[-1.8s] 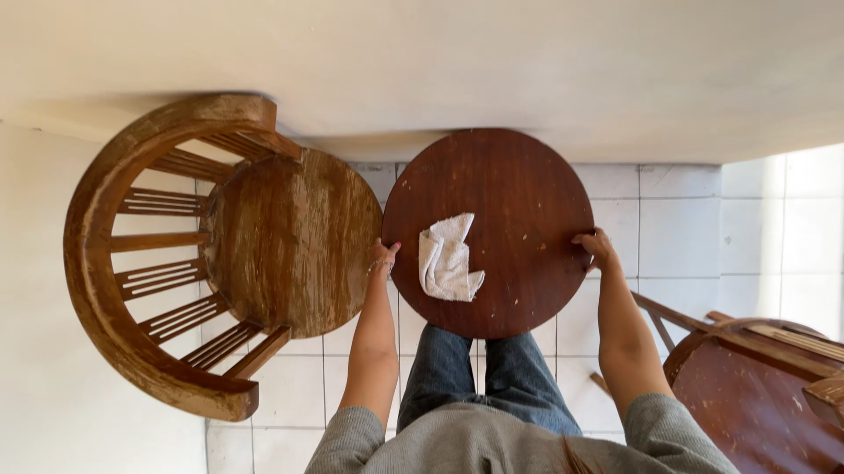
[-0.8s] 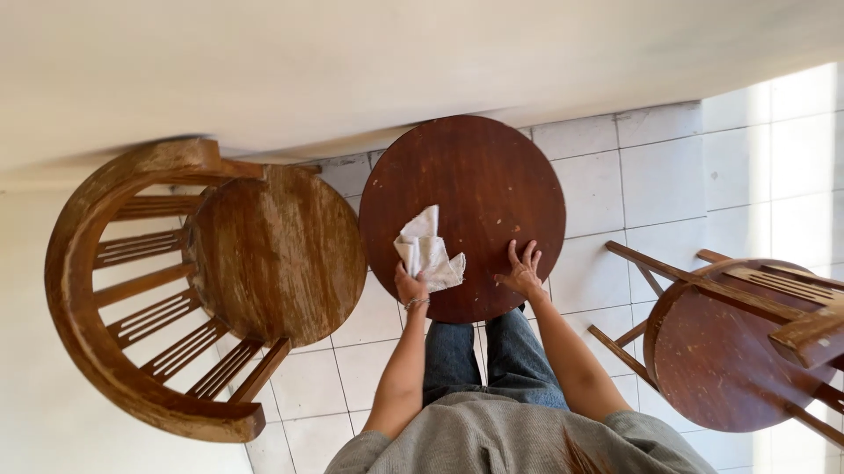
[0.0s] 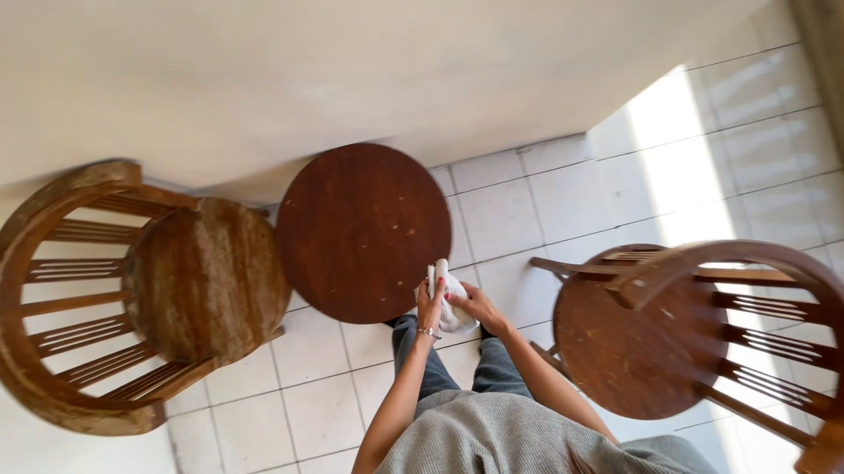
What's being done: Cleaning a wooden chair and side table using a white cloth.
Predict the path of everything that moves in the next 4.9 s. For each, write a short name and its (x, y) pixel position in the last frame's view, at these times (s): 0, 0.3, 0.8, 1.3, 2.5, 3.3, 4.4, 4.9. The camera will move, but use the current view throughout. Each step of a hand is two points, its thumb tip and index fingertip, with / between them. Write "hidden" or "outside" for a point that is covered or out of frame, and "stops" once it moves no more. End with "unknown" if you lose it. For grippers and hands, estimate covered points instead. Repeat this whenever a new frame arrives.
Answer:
white cloth: (448, 296) (558, 303) (665, 275) (645, 270) (636, 278) (645, 239) (740, 249) (728, 263)
left hand: (444, 278)/(438, 274) (532, 310)/(521, 297) (623, 365)/(617, 350) (601, 378)/(596, 368) (640, 341)/(634, 329) (620, 304)/(613, 275) (685, 269)/(662, 244) (680, 264)/(658, 242)
right hand: (447, 295)/(448, 288) (579, 311)/(577, 298) (683, 293)/(709, 264) (665, 282)/(670, 261) (685, 300)/(655, 289) (680, 277)/(665, 243) (764, 264)/(765, 243) (762, 278)/(767, 250)

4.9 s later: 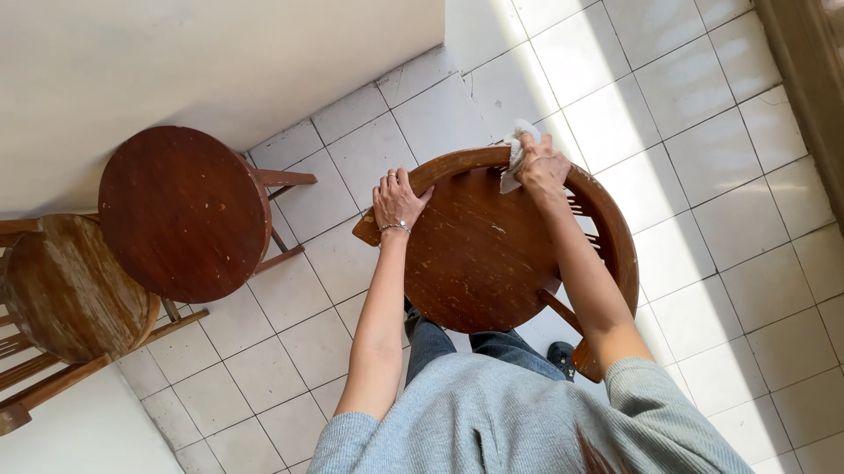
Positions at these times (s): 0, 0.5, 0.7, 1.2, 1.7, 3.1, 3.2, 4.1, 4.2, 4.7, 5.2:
white cloth: (520, 153) (574, 182) (562, 194) (584, 230) (590, 266) (605, 284) (600, 277) (606, 298) (609, 284) (604, 302) (596, 329)
left hand: (431, 186)/(403, 173) (426, 185)/(399, 172) (428, 189)/(397, 172) (427, 216)/(401, 195) (425, 223)/(400, 197) (422, 239)/(407, 191) (422, 239)/(408, 190) (576, 382)/(592, 333) (591, 388)/(610, 343) (582, 397)/(606, 364) (589, 401)/(582, 352)
right hand: (519, 167)/(518, 136) (561, 195)/(583, 169) (566, 188)/(573, 166) (575, 236)/(596, 206) (589, 256)/(608, 244) (603, 284)/(628, 274) (600, 279)/(625, 262) (608, 296)/(634, 293) (608, 284)/(636, 277) (608, 296)/(648, 294) (599, 323)/(659, 310)

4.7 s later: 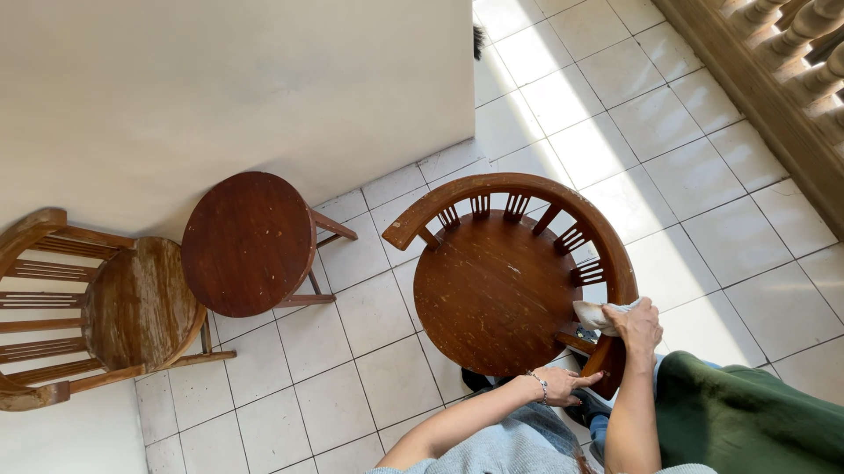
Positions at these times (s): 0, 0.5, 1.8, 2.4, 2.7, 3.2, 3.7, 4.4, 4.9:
white cloth: (600, 316) (594, 343) (611, 346) (601, 363) (598, 351) (604, 343) (543, 326) (492, 330) (485, 320)
left hand: (582, 406)/(604, 375) (587, 409)/(581, 366) (613, 375)/(598, 326) (604, 379)/(590, 335) (614, 364)/(592, 320) (612, 358)/(591, 335) (547, 326)/(537, 313) (475, 346)/(458, 306) (479, 358)/(455, 309)
right hand: (602, 309)/(640, 310) (595, 334)/(652, 325) (624, 318)/(645, 342) (606, 253)/(634, 225) (606, 259)/(632, 229) (603, 259)/(631, 231) (553, 300)/(557, 285) (495, 351)/(488, 336) (487, 345)/(482, 317)

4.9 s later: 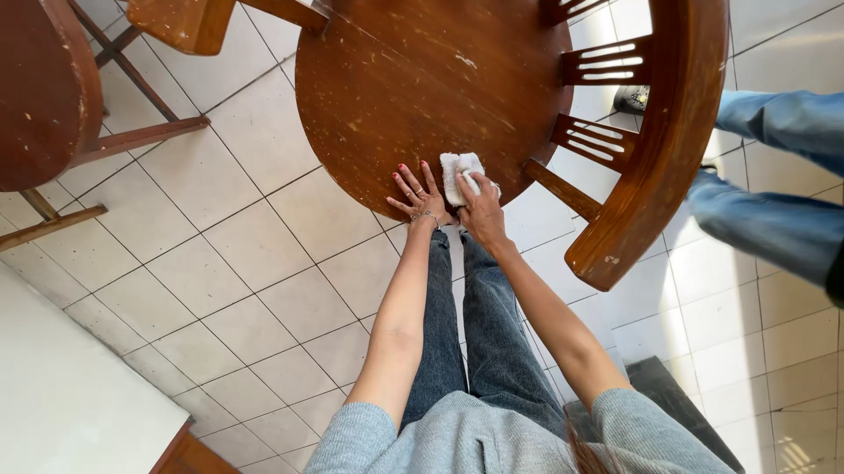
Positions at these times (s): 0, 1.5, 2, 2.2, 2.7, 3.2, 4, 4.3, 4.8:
white cloth: (462, 176) (513, 116) (521, 64) (524, 68) (523, 54) (491, 32) (405, 90) (482, 30) (478, 32)
left hand: (458, 219)/(417, 161) (464, 212)/(416, 164) (462, 213)/(413, 168) (463, 212)/(415, 167) (465, 213)/(415, 168) (464, 215)/(416, 173) (469, 211)/(423, 172) (469, 212)/(427, 172) (474, 210)/(432, 170)
right hand: (466, 210)/(457, 175) (506, 131)/(530, 89) (515, 100)/(542, 55) (513, 88)/(551, 44) (510, 91)/(545, 53) (493, 31)/(504, 4) (428, 98)/(411, 79) (466, 56)/(477, 21) (514, 12)/(505, 26)

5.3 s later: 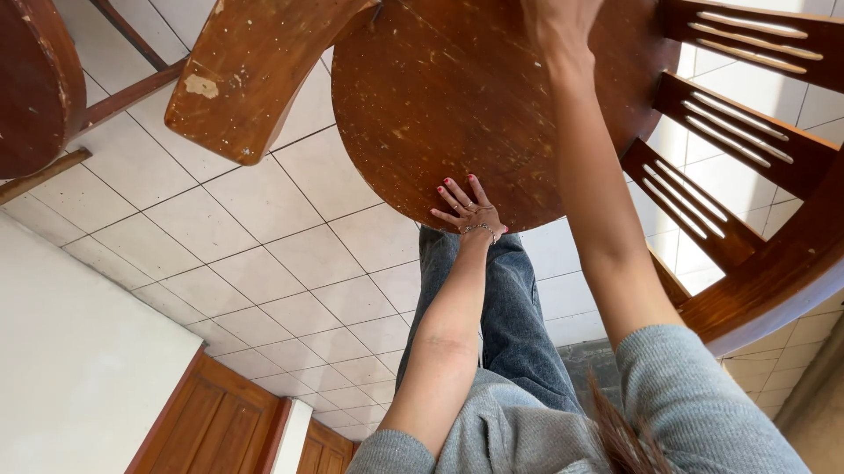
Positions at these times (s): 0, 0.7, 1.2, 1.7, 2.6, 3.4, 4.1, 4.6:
white cloth: (530, 13) (517, 14) (484, 25) (444, 15) hidden (410, 38) (354, 171) (394, 120)
left hand: (508, 227)/(467, 176) (509, 226)/(467, 177) (512, 223)/(470, 173) (508, 217)/(472, 165) (505, 212)/(478, 165) (499, 187)/(474, 161) (493, 178)/(474, 154) (508, 204)/(472, 159)

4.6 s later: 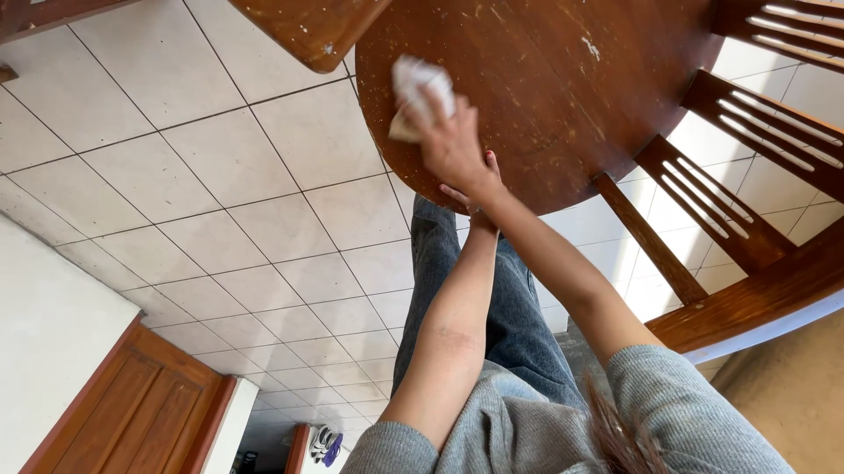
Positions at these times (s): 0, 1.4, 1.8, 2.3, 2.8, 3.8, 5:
white cloth: (419, 95) (549, 133) (516, 164) (565, 138) (550, 149) (530, 197) (383, 172)
left hand: (517, 202)/(487, 150) (520, 210)/(490, 150) (523, 193)/(490, 147) (526, 211)/(488, 151) (528, 211)/(487, 152) (515, 196)/(485, 157) (355, 170)/(334, 155)
right hand: (443, 123)/(412, 91) (548, 164)/(542, 133) (545, 196)/(540, 162) (573, 163)/(587, 140) (563, 190)/(573, 147) (520, 226)/(528, 194) (398, 200)/(393, 171)

